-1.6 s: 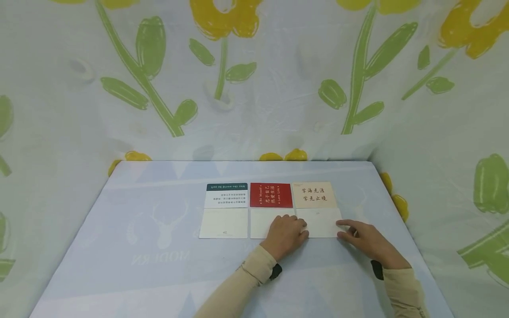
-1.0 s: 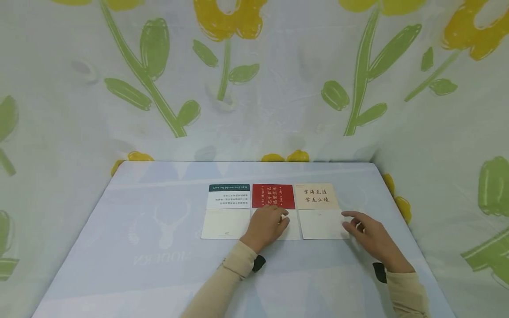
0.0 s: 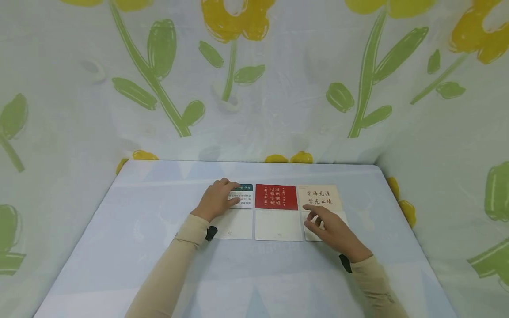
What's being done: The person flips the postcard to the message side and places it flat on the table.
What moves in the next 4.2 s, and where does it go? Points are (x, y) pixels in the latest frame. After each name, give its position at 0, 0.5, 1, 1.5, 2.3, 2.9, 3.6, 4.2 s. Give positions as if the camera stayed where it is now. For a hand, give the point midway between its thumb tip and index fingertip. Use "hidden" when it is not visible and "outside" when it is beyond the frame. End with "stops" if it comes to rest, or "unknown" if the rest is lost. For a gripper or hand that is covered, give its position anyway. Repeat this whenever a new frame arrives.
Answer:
left hand: (238, 194) (222, 189) (217, 189) stops
right hand: (304, 217) (283, 214) (270, 204) (254, 200) (242, 193) stops

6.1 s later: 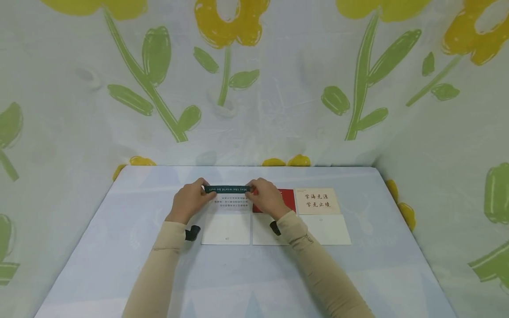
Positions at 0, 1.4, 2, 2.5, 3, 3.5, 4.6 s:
left hand: (209, 192) (209, 217) (210, 213) stops
right hand: (244, 192) (244, 216) (244, 214) (244, 209) (244, 208) (243, 209) (257, 211)

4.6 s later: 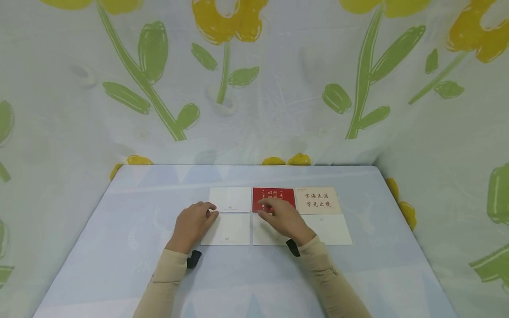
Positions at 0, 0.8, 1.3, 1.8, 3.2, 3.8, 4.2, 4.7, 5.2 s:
left hand: (213, 212) (231, 205) (250, 198) (258, 196) stops
right hand: (257, 211) (282, 210) (295, 210) (305, 213) (297, 201) (283, 198) stops

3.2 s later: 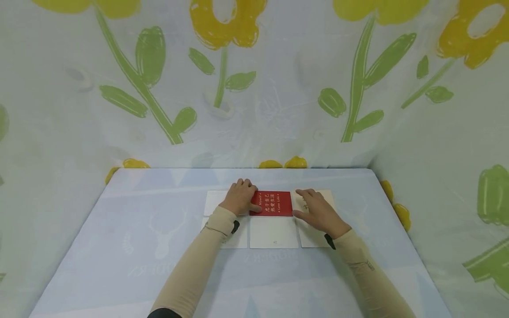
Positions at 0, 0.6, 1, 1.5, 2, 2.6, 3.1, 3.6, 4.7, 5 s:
right hand: (293, 203) (280, 201) (280, 201) (279, 201) (279, 201) (279, 200) (280, 200) (290, 189) (290, 200) (290, 200)

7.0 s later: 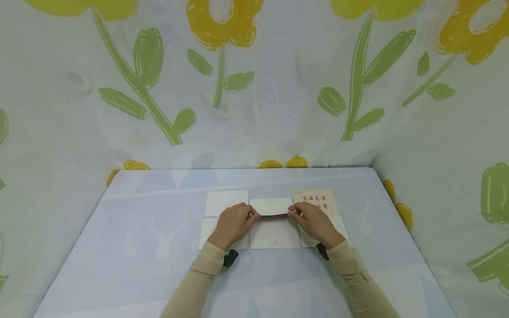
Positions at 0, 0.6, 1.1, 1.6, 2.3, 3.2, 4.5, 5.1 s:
left hand: (255, 216) (255, 215) (255, 213) (256, 212) (255, 211) (250, 199) (298, 196) (301, 202)
right hand: (287, 214) (287, 213) (286, 212) (286, 210) (286, 211) (302, 207) (346, 205) (337, 200)

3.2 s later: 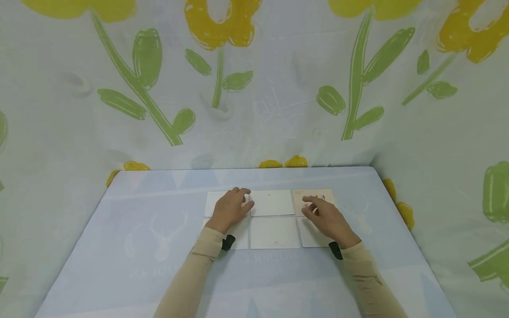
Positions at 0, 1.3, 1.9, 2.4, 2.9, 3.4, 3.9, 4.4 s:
left hand: (250, 199) (298, 196) (301, 202) (301, 201) (300, 196) (300, 191) (302, 193) (306, 195)
right hand: (302, 207) (346, 204) (337, 200) (326, 197) (327, 194) (334, 193) (341, 195) (341, 198)

